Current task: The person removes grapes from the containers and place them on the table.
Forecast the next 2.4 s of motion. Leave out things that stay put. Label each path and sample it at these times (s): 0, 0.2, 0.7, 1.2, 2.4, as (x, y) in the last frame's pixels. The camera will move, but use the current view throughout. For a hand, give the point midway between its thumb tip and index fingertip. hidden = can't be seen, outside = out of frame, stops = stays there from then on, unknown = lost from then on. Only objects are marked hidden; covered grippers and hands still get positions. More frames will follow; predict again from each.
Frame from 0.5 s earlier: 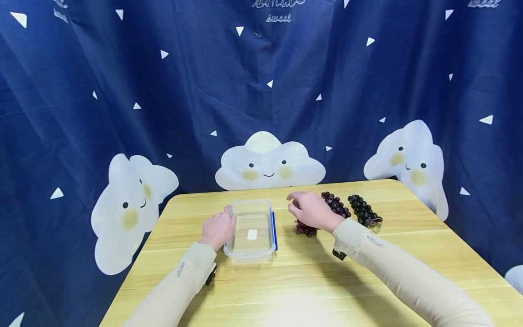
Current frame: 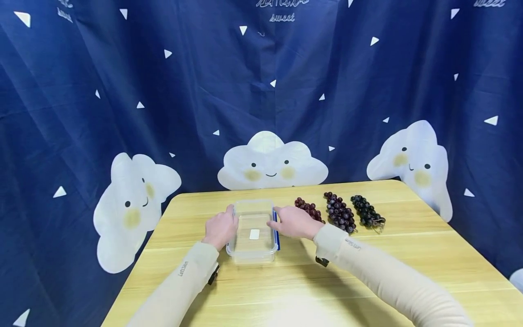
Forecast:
clear plastic container with blue trim: (253, 232) (253, 231) (253, 230) (252, 226) (249, 218)
left hand: (232, 211) (232, 211) (232, 210) (231, 207) (229, 199)
right hand: (269, 216) (268, 221) (269, 219) (268, 214) (264, 205)

